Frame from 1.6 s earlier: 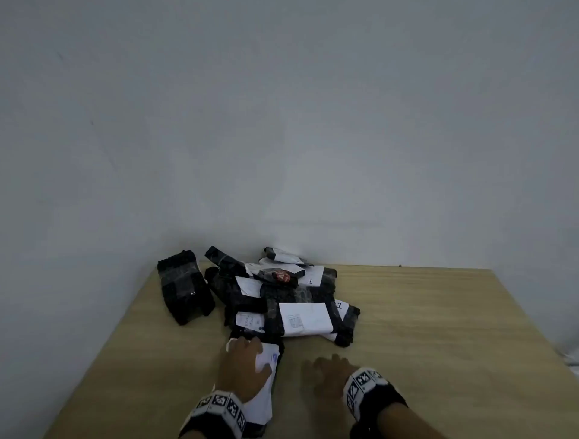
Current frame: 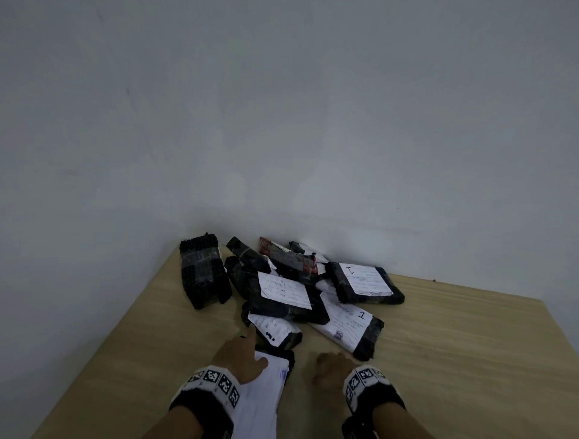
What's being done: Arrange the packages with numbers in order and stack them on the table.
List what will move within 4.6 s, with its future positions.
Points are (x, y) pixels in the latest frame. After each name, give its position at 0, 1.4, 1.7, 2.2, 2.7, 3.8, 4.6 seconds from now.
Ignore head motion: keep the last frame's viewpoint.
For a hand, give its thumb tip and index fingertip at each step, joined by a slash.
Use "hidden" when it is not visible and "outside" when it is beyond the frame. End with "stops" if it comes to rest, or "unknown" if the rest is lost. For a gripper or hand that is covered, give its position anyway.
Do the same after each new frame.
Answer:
thick black package with white label marked 2: (262, 394) (310, 368) stops
thick black package with white label marked 3: (204, 271) (235, 225) (231, 265) (276, 232) (288, 196) (274, 302) (252, 336)
soft white-covered package marked 3: hidden (264, 257) (264, 257) (264, 257) (264, 257) (264, 257) (235, 250)
left hand: (266, 358)/(255, 327) (252, 254)/(223, 238) (210, 284)/(211, 288) (273, 237)/(243, 237) (293, 221)/(272, 186) (266, 317)/(272, 271) (247, 253)/(240, 255)
right hand: (311, 382)/(316, 356) (319, 395)/(333, 363) (330, 402)/(322, 370) (356, 396)/(349, 348) (358, 358)/(357, 312) (372, 355)/(368, 323) (313, 338)/(327, 333)

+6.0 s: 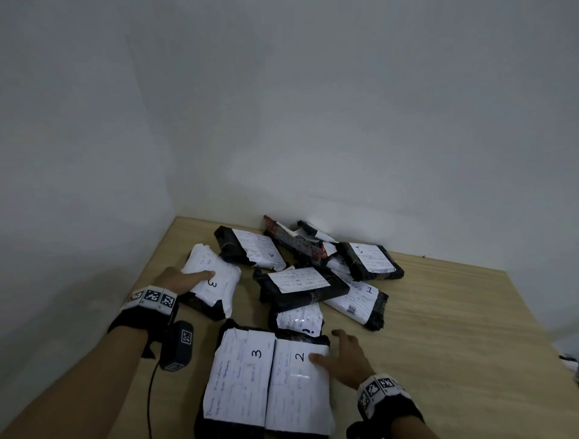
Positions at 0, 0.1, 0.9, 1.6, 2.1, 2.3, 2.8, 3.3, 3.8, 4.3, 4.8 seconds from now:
soft white-covered package marked 3: (210, 281) (209, 275) (267, 277) outside stops
long flat black package with label marked 3: (252, 248) (252, 248) (252, 248) (252, 248) (252, 248) (252, 248) (212, 314) (207, 310) (199, 316) (249, 317) (333, 365)
left hand: (217, 274)/(190, 280) (213, 269)/(192, 276) (265, 303)/(250, 319) (217, 293)/(200, 307) (192, 342)/(177, 355) (202, 331)/(187, 343) (194, 315)/(179, 342) (180, 308)/(172, 313) (187, 261)/(163, 261) (238, 243)/(225, 238) (268, 291)/(262, 288)
right hand: (309, 353)/(332, 335) (314, 338)/(326, 321) (281, 302)/(285, 300) (329, 342)/(330, 335) (332, 436)/(319, 374) (333, 418)/(322, 385) (342, 438)/(334, 408) outside/(327, 403) (355, 435)/(342, 414) (342, 348)/(339, 352) (314, 329)/(315, 316)

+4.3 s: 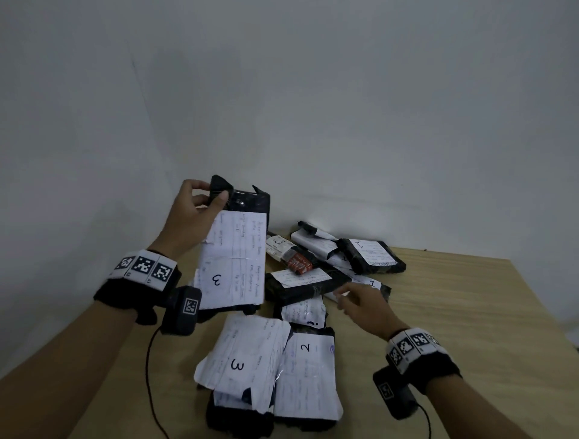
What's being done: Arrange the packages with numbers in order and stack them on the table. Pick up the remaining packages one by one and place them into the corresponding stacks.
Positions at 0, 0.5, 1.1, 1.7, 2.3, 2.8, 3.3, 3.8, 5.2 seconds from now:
long flat black package with label marked 3: (233, 253) (311, 295) (303, 312) (306, 329) (299, 324) (296, 332) (294, 314) stops
flat black package labelled on both sides, marked 1: (303, 281) (303, 281) (303, 281) (303, 281) (303, 281) (303, 281) (360, 254) (400, 296) (335, 288)
small black package with white label marked 2: (303, 312) (303, 312) (303, 312) (303, 312) (303, 312) (303, 312) (303, 312) (303, 312) (324, 261)
left hand: (226, 195)/(214, 191) (259, 242)/(255, 242) (246, 310)/(249, 300) (280, 296)/(234, 255) (276, 313)/(243, 273) (287, 326)/(235, 272) (295, 331)/(266, 275) (290, 313)/(249, 285) (277, 299)/(245, 267)
right hand: (333, 295)/(331, 299) (304, 275)/(306, 265) (291, 307)/(292, 296) (317, 289)/(311, 300) (322, 377)/(302, 319) (315, 293)/(318, 281) (345, 245)/(343, 242) (388, 277)/(380, 271) (335, 287)/(331, 265)

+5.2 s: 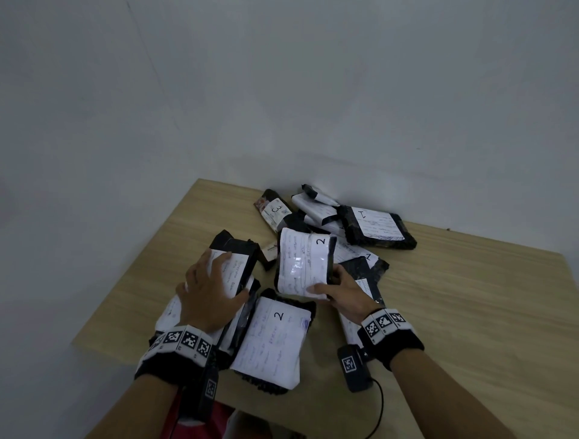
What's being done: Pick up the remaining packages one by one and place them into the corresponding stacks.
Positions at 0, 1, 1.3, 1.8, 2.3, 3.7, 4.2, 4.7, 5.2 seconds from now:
small black package with white label marked 2: (305, 263) (245, 311) (246, 317) (253, 309) (274, 317) stops
long black package with red tape, marked 3: (276, 213) (276, 213) (276, 213) (276, 213) (276, 213) (313, 224) (298, 216) (240, 236) (222, 262)
left hand: (249, 288)/(228, 254) (223, 283)/(199, 257) (222, 292)/(198, 265) (229, 284)/(204, 255) (276, 272)/(262, 241) (308, 338)/(299, 345) (301, 275)/(286, 254) (243, 281)/(212, 255) (230, 306)/(190, 292)
right hand: (308, 289)/(316, 270) (263, 320)/(265, 340) (253, 315)/(267, 299) (262, 307)/(274, 305) (339, 276)/(338, 282) (350, 215)/(352, 207) (340, 195)/(344, 186) (267, 229)/(265, 223) (260, 266)/(257, 261)

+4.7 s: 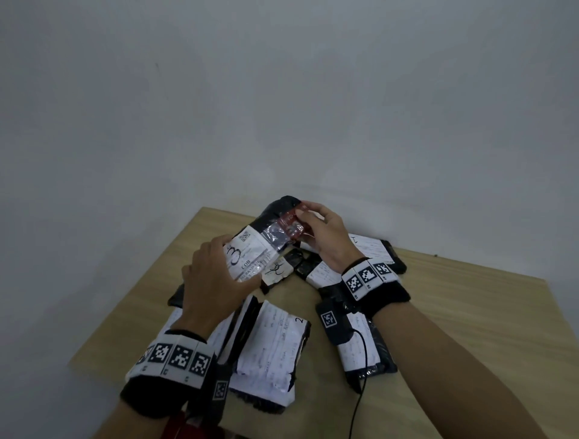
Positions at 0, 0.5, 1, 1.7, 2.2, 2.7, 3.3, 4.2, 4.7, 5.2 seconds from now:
flat black package labelled on both sides, marked 1: (358, 344) (358, 344) (358, 344) (358, 344) (358, 344) (358, 344) (358, 344) (358, 344) (390, 345) (393, 339)
long black package with red tape, marked 3: (253, 248) (231, 273) (208, 283) (261, 375) stops
small narrow black package with scribbled label: (279, 269) (279, 269) (279, 269) (279, 269) (441, 298) (457, 323) (483, 334) outside (349, 382) (333, 349)
left hand: (263, 274)/(232, 239) (249, 296)/(209, 271) (267, 281)/(258, 273) (309, 354)/(305, 329) (354, 360)/(355, 333) (374, 366)/(374, 339) (385, 372)/(383, 347) (362, 322)/(356, 317) (314, 343)/(321, 325) (325, 341)/(320, 332)
right hand: (298, 212)/(297, 204) (287, 251)/(285, 244) (328, 256)/(322, 250) (350, 281)/(340, 262) (393, 275)/(395, 233) (402, 278)/(412, 229) (445, 265)/(448, 257) (350, 344)/(373, 311) (383, 358)/(428, 346) (388, 346)/(400, 333)

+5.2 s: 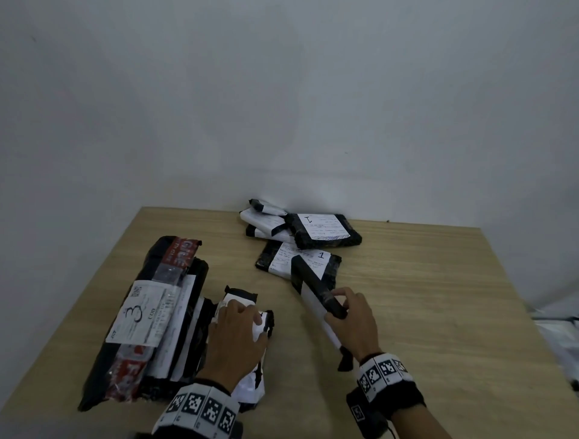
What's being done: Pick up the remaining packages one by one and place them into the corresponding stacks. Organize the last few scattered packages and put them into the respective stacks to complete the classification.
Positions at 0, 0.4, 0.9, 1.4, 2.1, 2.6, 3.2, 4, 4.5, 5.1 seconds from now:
flat black package labelled on both sides, marked 1: (320, 303) (304, 324) (300, 347) (293, 351) (293, 351) (293, 351) (293, 351) (293, 351) hidden hidden
black package with QR-code label marked 1: (298, 260) (298, 260) (298, 260) (298, 260) (325, 270) (335, 279) (339, 288) (292, 365) (297, 382) (297, 382)
thick black package with white label marked 1: (323, 229) (323, 229) (323, 229) (323, 229) (323, 229) (323, 229) (323, 229) (323, 229) (323, 229) (375, 241)
left hand: (266, 330)/(260, 323) (256, 325)/(248, 317) (255, 322)/(245, 315) (265, 329)/(255, 321) (267, 319)/(258, 308) (270, 311)/(260, 299) (257, 302)/(248, 289) (266, 331)/(257, 317) (273, 347)/(261, 335) (262, 346)/(249, 336)
right hand: (324, 314)/(330, 299) (317, 344)/(332, 316) (302, 380)/(319, 318) (327, 321)/(334, 305) (340, 292)/(349, 278) (346, 310)/(369, 262) (327, 310)/(358, 301) (302, 375)/(309, 369) (357, 321)/(363, 314) (406, 254)/(401, 271)

